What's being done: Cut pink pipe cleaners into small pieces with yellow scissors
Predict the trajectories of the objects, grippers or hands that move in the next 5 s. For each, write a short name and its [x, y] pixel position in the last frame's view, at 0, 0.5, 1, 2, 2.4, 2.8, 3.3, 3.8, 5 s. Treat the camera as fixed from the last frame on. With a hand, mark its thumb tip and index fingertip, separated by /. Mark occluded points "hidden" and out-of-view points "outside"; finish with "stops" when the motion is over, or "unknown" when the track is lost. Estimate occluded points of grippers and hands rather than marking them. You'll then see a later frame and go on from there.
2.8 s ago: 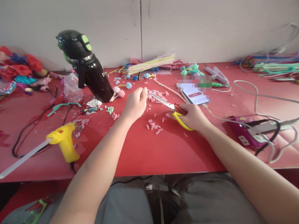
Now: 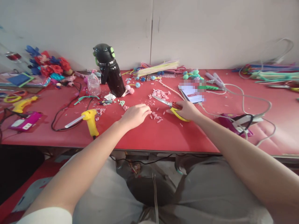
yellow-handled scissors: [171, 106] [171, 106] [172, 106] [174, 104] [177, 100] [173, 99] [168, 103] [172, 103] [169, 109]
short pink pipe cleaner piece: hidden hidden hidden hidden [147, 97] [153, 110] [154, 115] [157, 116] [147, 98]
left hand: [149, 111]/[149, 114] [145, 111]/[146, 113] [146, 98]/[147, 99] [148, 97]/[148, 99] [147, 98]/[146, 99] [152, 111]/[150, 110] [154, 116]/[153, 114] [155, 116]/[155, 116] [147, 99]/[145, 101]

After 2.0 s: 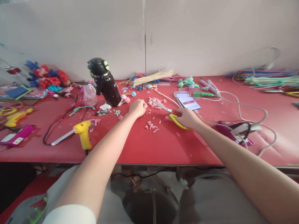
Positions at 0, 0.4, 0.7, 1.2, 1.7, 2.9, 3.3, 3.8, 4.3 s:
yellow-handled scissors: [171, 113] [174, 109] [167, 110] [163, 114] [167, 113] [166, 118] stops
short pink pipe cleaner piece: hidden [144, 106] [149, 121] [150, 126] [153, 127] [144, 108] stops
left hand: [145, 106]/[145, 107] [143, 107]/[142, 109] [148, 122]/[145, 121] [150, 127]/[149, 125] [151, 126]/[151, 127] [144, 108]/[142, 111] stops
right hand: [164, 118]/[178, 118] [164, 115]/[181, 118] [150, 122]/[163, 120] [146, 128]/[162, 125] [149, 126]/[164, 125] [158, 123]/[175, 122] stops

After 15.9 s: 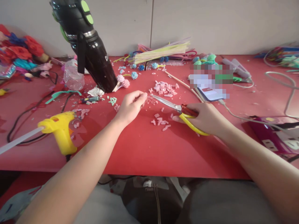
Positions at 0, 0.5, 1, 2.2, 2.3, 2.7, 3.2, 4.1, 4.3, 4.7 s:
yellow-handled scissors: [181, 111] [180, 111] [181, 110] [181, 111] [180, 111] [182, 109] [185, 102] [186, 101] [185, 102] [184, 105]
short pink pipe cleaner piece: [148, 95] [149, 95] [148, 95] [148, 95] [148, 95] [152, 100] hidden hidden hidden hidden
left hand: [147, 94]/[143, 104] [148, 94]/[145, 103] [148, 94]/[144, 103] [147, 93]/[143, 104] [147, 94]/[143, 104] [154, 101]/[151, 109] [152, 94]/[153, 94] [154, 89]/[156, 89] [140, 97]/[142, 98] [139, 106]/[141, 107]
right hand: [169, 117]/[194, 117] [169, 118]/[194, 117] [170, 117]/[194, 117] [169, 118]/[195, 116] [169, 118]/[195, 116] [170, 117]/[194, 116] [173, 109]/[199, 112] [173, 108]/[199, 110] [173, 110]/[198, 112] [173, 113]/[197, 114]

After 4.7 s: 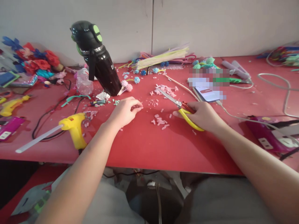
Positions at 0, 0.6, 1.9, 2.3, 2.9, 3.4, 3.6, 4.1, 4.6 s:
short pink pipe cleaner piece: [141, 107] [141, 106] [146, 97] stops
left hand: [140, 108]/[142, 109] [141, 106]/[138, 112] [148, 94]/[145, 103] [148, 96]/[147, 102] [149, 94]/[146, 102] stops

